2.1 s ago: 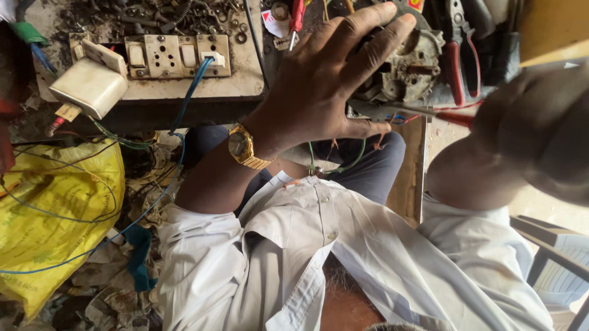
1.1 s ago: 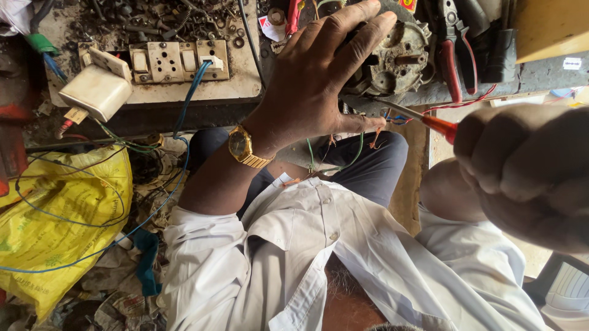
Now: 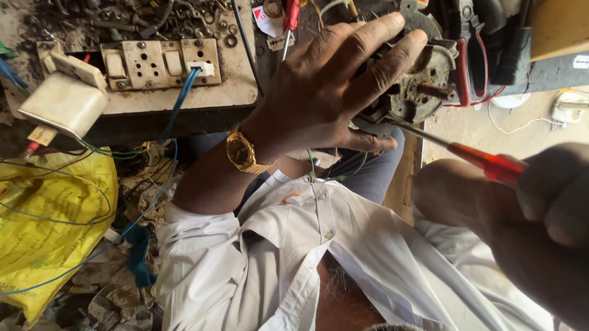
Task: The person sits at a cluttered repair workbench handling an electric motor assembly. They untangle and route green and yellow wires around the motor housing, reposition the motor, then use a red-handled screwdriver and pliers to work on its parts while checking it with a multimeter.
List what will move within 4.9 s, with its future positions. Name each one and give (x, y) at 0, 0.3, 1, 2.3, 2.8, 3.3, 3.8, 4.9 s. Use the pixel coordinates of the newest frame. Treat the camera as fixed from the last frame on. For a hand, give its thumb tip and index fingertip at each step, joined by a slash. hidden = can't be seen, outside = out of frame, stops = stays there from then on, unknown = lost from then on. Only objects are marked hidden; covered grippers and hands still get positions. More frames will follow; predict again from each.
red-handled screwdriver: (488, 163) (484, 159) (492, 149) (499, 191) (528, 207) (495, 167) (520, 191) (537, 186)
round metal electric motor with wires: (414, 81) (414, 78) (414, 80) (402, 82) stops
left hand: (373, 152)/(412, 45) (389, 146)/(416, 34) (383, 142)/(407, 40) (390, 146)/(395, 32) stops
right hand: (561, 273)/(554, 226) outside/(586, 181) (586, 258)/outside outside/(581, 232) outside/(550, 238) outside outside outside

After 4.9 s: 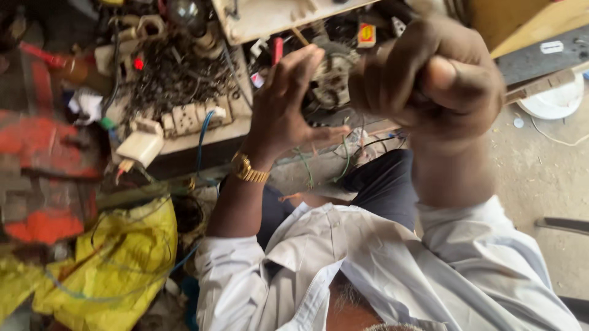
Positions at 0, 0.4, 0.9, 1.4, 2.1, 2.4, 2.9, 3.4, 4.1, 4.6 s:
red-handled screwdriver: (362, 88) (365, 86) (349, 101) (355, 79) (348, 99) (362, 71) (377, 77) (359, 98) (339, 74) (349, 78)
round metal electric motor with wires: (333, 79) (328, 76) (327, 73) (327, 74) (319, 87) (326, 75) (328, 75) (323, 77) (334, 78) (329, 73)
right hand: (445, 65)/(398, 88) (439, 34)/(398, 28) (461, 18)/(387, 34) (358, 62)/(392, 36) (352, 115)/(339, 80) (345, 101)/(349, 40) (358, 106)/(378, 51) (357, 106)/(352, 81) (418, 60)/(398, 102) (421, 78)/(410, 106)

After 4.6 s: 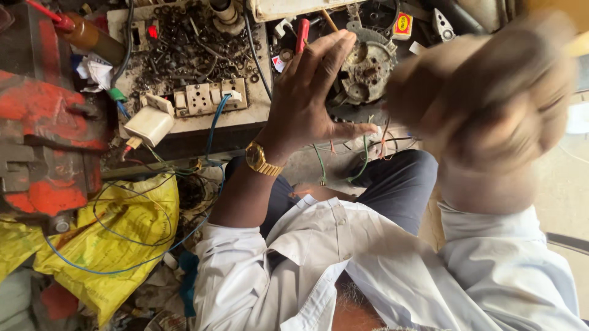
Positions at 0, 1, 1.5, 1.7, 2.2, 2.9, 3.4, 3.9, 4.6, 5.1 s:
red-handled screwdriver: (404, 88) (412, 92) (408, 97) (373, 105) (411, 103) (426, 105) (402, 102) (397, 107) (422, 100) (397, 100)
round metal electric motor with wires: (365, 70) (370, 71) (370, 73) (369, 73) (371, 70) (373, 71) (372, 72) (376, 76) (375, 72) (373, 71)
right hand: (505, 106)/(472, 131) (534, 72)/(483, 97) (527, 117)/(465, 124) (531, 91)/(455, 107) (550, 120)/(478, 105) (561, 122)/(506, 99) (528, 90)/(479, 88) (517, 132)/(477, 135) (531, 134)/(484, 125) (530, 85)/(480, 70)

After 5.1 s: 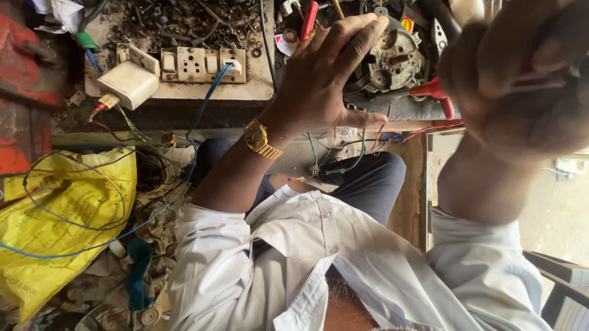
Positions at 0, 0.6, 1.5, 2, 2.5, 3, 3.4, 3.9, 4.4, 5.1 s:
red-handled screwdriver: (431, 89) (436, 95) (426, 94) (422, 108) (430, 96) (438, 83) (415, 93) (440, 93) (428, 94) (435, 97)
left hand: (384, 124)/(375, 22) (386, 125)/(377, 22) (387, 126)/(380, 19) (381, 127)/(374, 23) (377, 127)/(374, 23) (372, 117)/(369, 27) (383, 126)/(368, 23) stops
right hand: (576, 87)/(523, 69) (582, 98)/(518, 93) outside/(525, 115) (578, 155)/(493, 140) unknown

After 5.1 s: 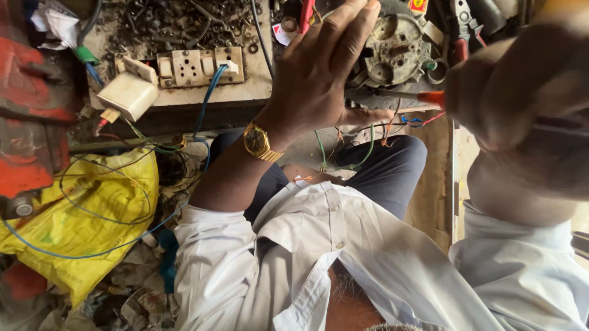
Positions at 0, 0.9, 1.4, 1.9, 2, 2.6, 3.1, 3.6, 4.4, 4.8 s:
red-handled screwdriver: (435, 98) (427, 99) (416, 117) (426, 115) (422, 116) (437, 95) (427, 100) (462, 91) (463, 96) (427, 109)
right hand: outside/(508, 134) outside/(518, 125) outside/(493, 133) outside/(507, 119) outside/(504, 124) outside/(500, 113) outside/(505, 88) outside/(531, 147) (563, 140)/(515, 131) (545, 130)/(501, 140)

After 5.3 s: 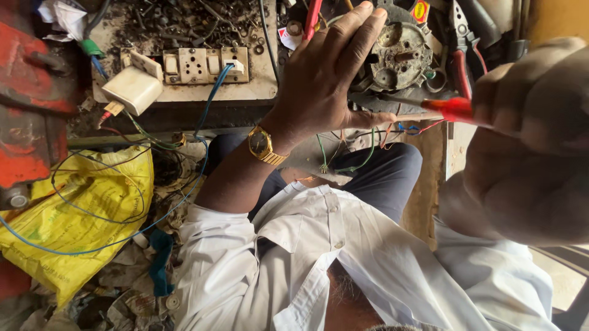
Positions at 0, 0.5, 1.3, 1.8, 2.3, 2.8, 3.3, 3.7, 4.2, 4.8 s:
red-handled screwdriver: (455, 109) (434, 106) (473, 94) (432, 90) (466, 92) outside (569, 93) (532, 93) (495, 68) (474, 101)
round metal electric motor with wires: (399, 57) (398, 57) (403, 55) (402, 58) (400, 59) (393, 61) (379, 58) (384, 56) (387, 55) (382, 66)
left hand: (391, 123)/(373, 15) (391, 123)/(375, 12) (388, 122)/(373, 17) (385, 131)/(378, 27) (388, 127)/(369, 21) (393, 122)/(374, 9) (390, 116)/(369, 7) (391, 115)/(373, 2) (404, 85)/outside (392, 113)/(399, 5)
right hand: (555, 167)/(503, 155) (587, 137)/(506, 127) (579, 153)/(516, 131) (571, 95)/(489, 97) outside/(511, 122) outside/(551, 57) outside/(529, 98) outside/(515, 83) (473, 86)/(522, 64) (454, 134)/(490, 67)

